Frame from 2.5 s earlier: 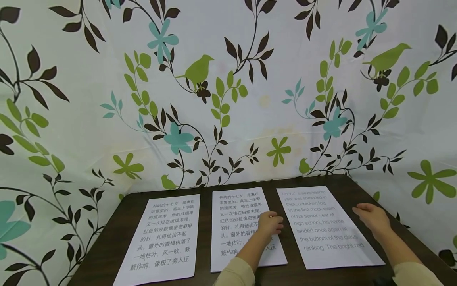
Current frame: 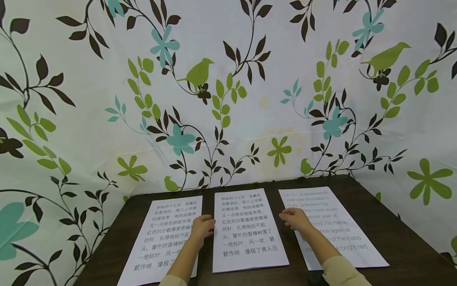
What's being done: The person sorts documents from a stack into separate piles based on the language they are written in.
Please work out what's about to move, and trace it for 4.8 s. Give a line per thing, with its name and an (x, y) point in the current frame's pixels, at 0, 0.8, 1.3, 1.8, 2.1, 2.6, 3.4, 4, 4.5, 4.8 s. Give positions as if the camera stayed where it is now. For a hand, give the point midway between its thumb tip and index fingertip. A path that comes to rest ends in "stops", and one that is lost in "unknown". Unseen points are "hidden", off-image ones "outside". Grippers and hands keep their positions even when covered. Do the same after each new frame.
white sheet with Chinese text: (246, 226) (246, 226) (246, 226) (246, 226) (246, 228) (247, 228) (239, 220) (223, 210) (206, 208) (191, 207)
left hand: (210, 222) (211, 225) (212, 224) (210, 226) (214, 231) (216, 235) (206, 228) (189, 217) (169, 215) (152, 216)
right hand: (282, 217) (275, 225) (272, 224) (276, 222) (277, 228) (277, 233) (270, 224) (254, 213) (236, 211) (221, 211)

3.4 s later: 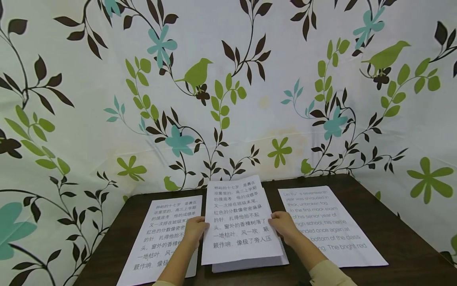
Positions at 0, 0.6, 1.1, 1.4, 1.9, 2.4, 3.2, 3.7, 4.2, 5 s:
white sheet with Chinese text: (238, 218) (222, 208) (206, 206) (191, 206) (173, 209) (163, 216) (160, 231) (163, 235) (165, 235) (167, 237)
left hand: (205, 226) (188, 215) (169, 213) (152, 214) (133, 219) (122, 226) (120, 240) (125, 244) (126, 243) (124, 235)
right hand: (268, 223) (252, 212) (235, 209) (220, 209) (203, 213) (193, 223) (188, 240) (188, 247) (188, 251) (189, 246)

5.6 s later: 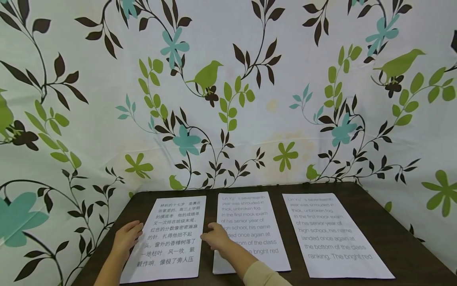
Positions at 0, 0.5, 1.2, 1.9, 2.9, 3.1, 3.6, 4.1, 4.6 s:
left hand: (132, 225) (147, 218) (170, 213) (194, 216) (211, 229) (212, 229) (213, 225) (215, 235) (216, 231)
right hand: (201, 235) (215, 225) (242, 217) (260, 215) (275, 227) (273, 227) (273, 223) (277, 233) (280, 230)

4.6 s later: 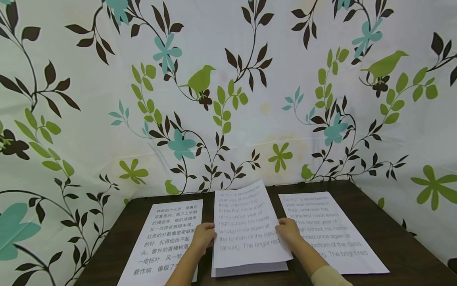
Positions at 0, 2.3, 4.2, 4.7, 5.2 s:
white sheet with English text: (247, 224) (327, 212) (326, 227) (327, 231) (327, 231)
left hand: (213, 234) (294, 218) (297, 237) (291, 234) (282, 227)
right hand: (277, 230) (367, 222) unknown

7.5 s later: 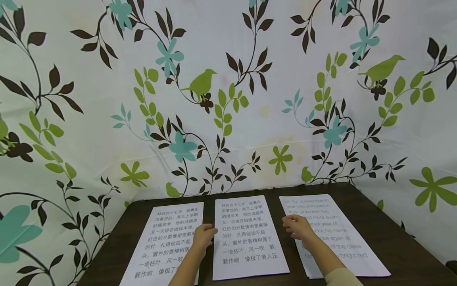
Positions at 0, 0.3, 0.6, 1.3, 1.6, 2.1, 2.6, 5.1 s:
white sheet with Chinese text: (246, 234) (246, 234) (246, 234) (246, 234) (248, 235) (246, 234) (238, 224) (169, 233)
left hand: (211, 231) (211, 235) (212, 235) (214, 233) (215, 240) (213, 239) (202, 230) (128, 241)
right hand: (285, 223) (280, 231) (276, 233) (277, 229) (277, 237) (276, 239) (267, 228) (197, 243)

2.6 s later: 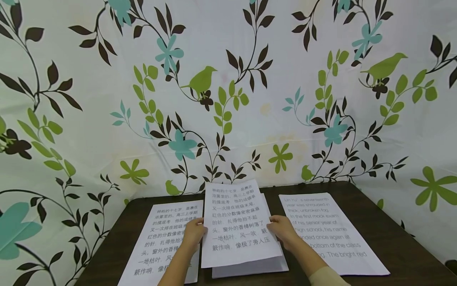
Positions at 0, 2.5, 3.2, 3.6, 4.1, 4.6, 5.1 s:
white sheet with Chinese text: (237, 222) (168, 231) (171, 240) stops
left hand: (202, 228) (127, 239) (131, 247) (128, 248) (126, 247) (128, 236) (151, 225)
right hand: (267, 226) (196, 241) (195, 248) (198, 248) (200, 246) (215, 235) (235, 224)

